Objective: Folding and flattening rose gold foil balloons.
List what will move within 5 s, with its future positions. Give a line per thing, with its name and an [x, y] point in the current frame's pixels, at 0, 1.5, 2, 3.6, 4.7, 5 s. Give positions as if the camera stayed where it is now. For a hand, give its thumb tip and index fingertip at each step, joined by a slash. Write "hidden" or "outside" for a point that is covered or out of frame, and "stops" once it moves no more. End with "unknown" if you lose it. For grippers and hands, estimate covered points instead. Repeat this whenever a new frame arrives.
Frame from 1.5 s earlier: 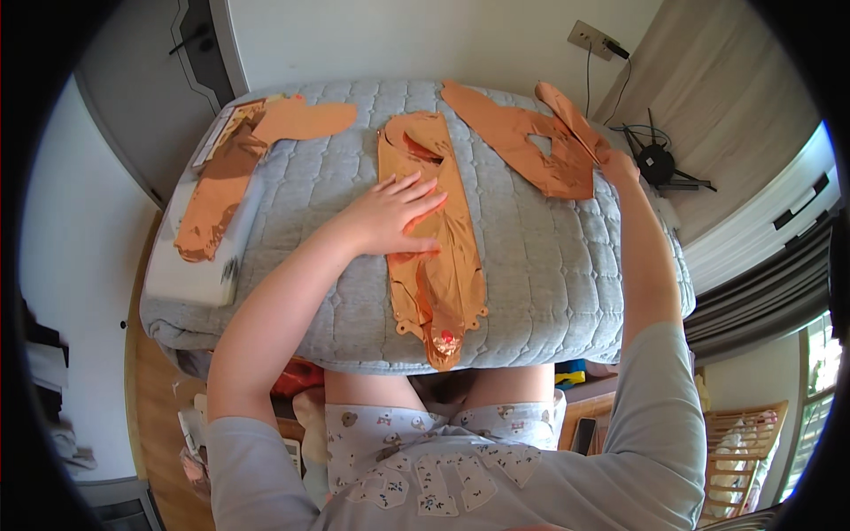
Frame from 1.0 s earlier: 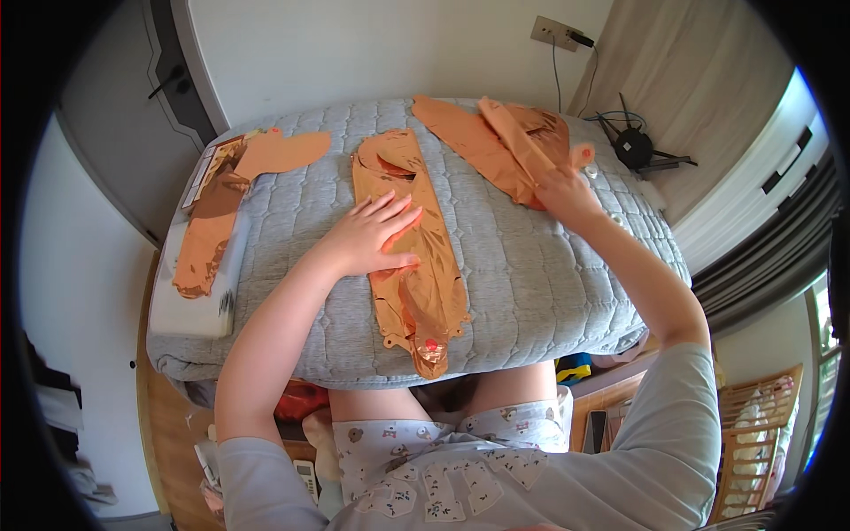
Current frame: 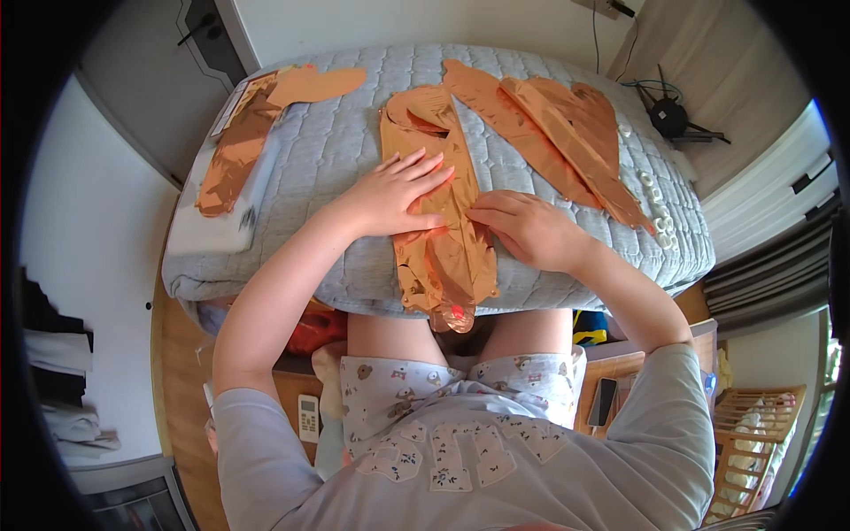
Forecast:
rose gold foil balloon with red valve sticker: [438, 206] [439, 213] [440, 216] [433, 179] [441, 177] [442, 176]
right hand: [497, 231]/[475, 211] [495, 277]/[459, 260] [495, 272]/[470, 232] [457, 207]/[463, 214] [487, 231]/[490, 206] [496, 230]/[493, 207]

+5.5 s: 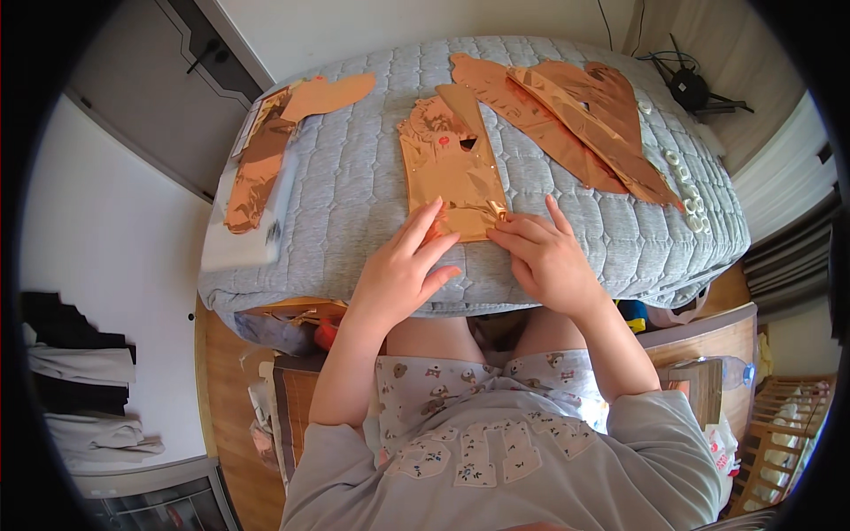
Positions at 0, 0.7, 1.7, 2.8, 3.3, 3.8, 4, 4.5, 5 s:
rose gold foil balloon with red valve sticker: [452, 173] [452, 195] [455, 202] [459, 224] [461, 225] [460, 226] [460, 224] [448, 184] [451, 178]
left hand: [456, 278]/[452, 235] [423, 282]/[422, 275] [450, 289]/[427, 209] [427, 282]/[440, 233] [427, 273]/[444, 233] [432, 272]/[445, 233] [432, 271]/[444, 236] [428, 211]/[415, 181] [419, 214]/[389, 164]
right hand: [518, 256]/[494, 233] [514, 277]/[503, 259] [499, 278]/[497, 210] [506, 272]/[485, 226] [509, 257]/[490, 228] [514, 257]/[485, 225] [512, 257]/[485, 232] [480, 207]/[483, 199] [475, 182]/[499, 182]

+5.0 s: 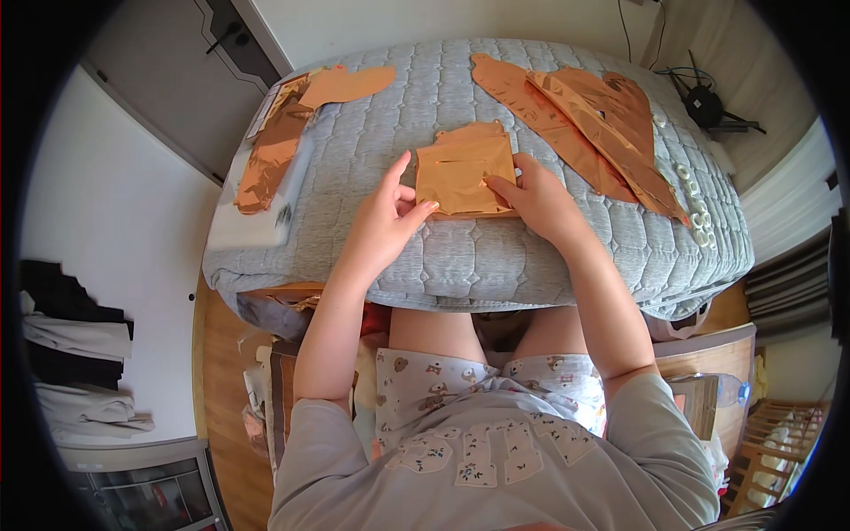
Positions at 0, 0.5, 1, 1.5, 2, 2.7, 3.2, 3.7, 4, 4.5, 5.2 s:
rose gold foil balloon with red valve sticker: [465, 175] [464, 177] [471, 216] [468, 190] [466, 182] [471, 182] [475, 182] [479, 179] [481, 178] [476, 180] [466, 185]
left hand: [431, 208]/[405, 157] [432, 222]/[407, 160] [427, 262]/[439, 240] [437, 232]/[429, 221] [442, 216]/[402, 157] [444, 205]/[447, 163] [471, 212]/[464, 171] [475, 222]/[466, 173] [476, 220]/[466, 174] [465, 211]/[458, 167] [423, 242]/[445, 163]
right hand: [489, 181]/[511, 183] [495, 193]/[509, 189] [520, 250]/[514, 236] [514, 224]/[514, 211] [502, 186]/[515, 184] [501, 187]/[515, 185] [518, 204]/[523, 173] [520, 264]/[513, 222] [513, 207]/[502, 157] [507, 231]/[496, 161] [511, 237]/[497, 157]

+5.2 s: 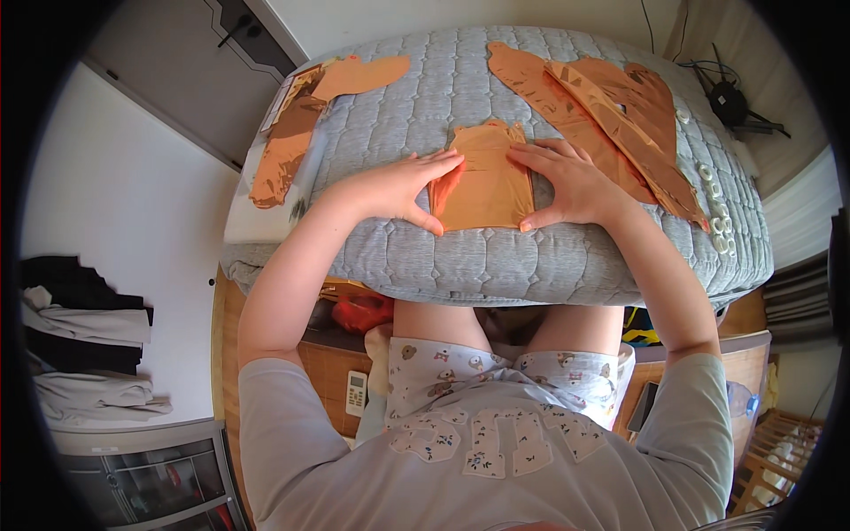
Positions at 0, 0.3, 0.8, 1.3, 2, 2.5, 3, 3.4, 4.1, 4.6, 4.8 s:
rose gold foil balloon with red valve sticker: [482, 179] [482, 179] [481, 178] [490, 178] [466, 219] [477, 205] [493, 175] [494, 182] [491, 186] [498, 180] [486, 181]
right hand: [527, 235]/[514, 151] [527, 235]/[515, 149] [528, 236]/[514, 148] [526, 236]/[511, 148] [522, 230]/[503, 181] [537, 241]/[507, 175] [525, 208]/[517, 160] [530, 219]/[514, 165] [539, 237]/[513, 167] stops

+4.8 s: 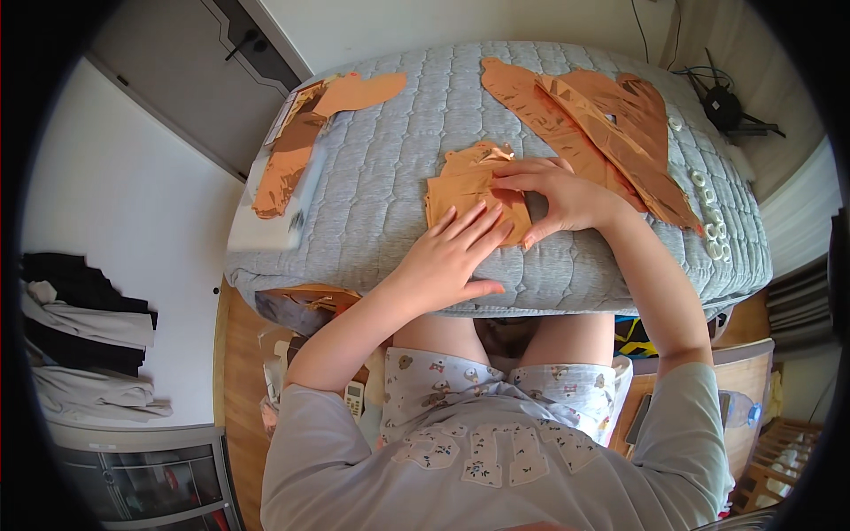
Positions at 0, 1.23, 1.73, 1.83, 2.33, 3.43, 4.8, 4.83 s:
rose gold foil balloon with red valve sticker: [475, 194] [486, 217] [488, 219] [489, 219] [486, 217] stops
left hand: [498, 289]/[506, 224] [477, 193]/[494, 153] [480, 198]/[495, 158] [481, 197]/[496, 157] [482, 192]/[495, 154] [481, 191]/[495, 156] [473, 180]/[495, 154] [473, 179]/[495, 154]
right hand: [526, 249]/[502, 182] [514, 195]/[524, 149] [525, 179]/[511, 161] [524, 180]/[508, 160] [510, 170]/[502, 163] [514, 184]/[504, 173] [518, 198]/[510, 184] [518, 199]/[509, 185]

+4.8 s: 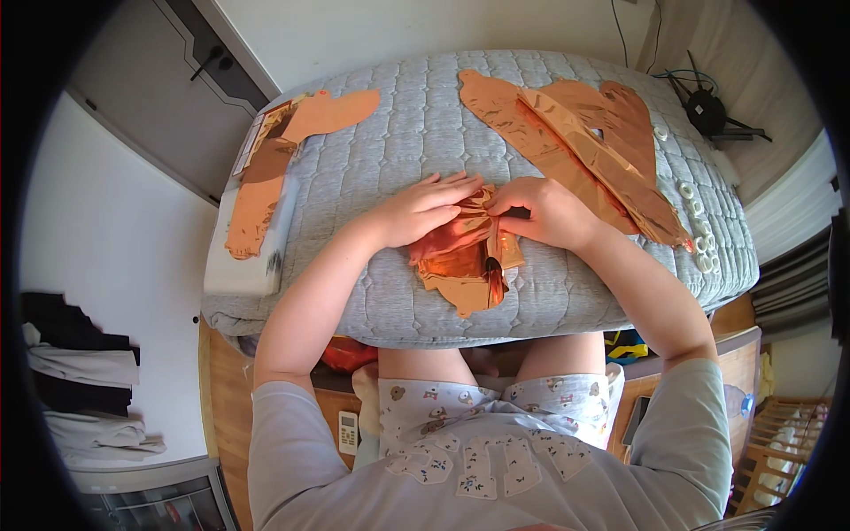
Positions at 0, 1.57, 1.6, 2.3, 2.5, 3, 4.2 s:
left hand: [458, 208]/[480, 179] [478, 220]/[493, 170] [478, 220]/[493, 169] [475, 214]/[490, 177] [474, 214]/[491, 181] [474, 220]/[492, 185] [478, 210]/[496, 183]
right hand: [506, 226]/[497, 212] [521, 235]/[499, 216] [519, 232]/[496, 211] [516, 220]/[494, 203] [518, 222]/[498, 202] [509, 222]/[496, 210] [515, 230]/[506, 217]

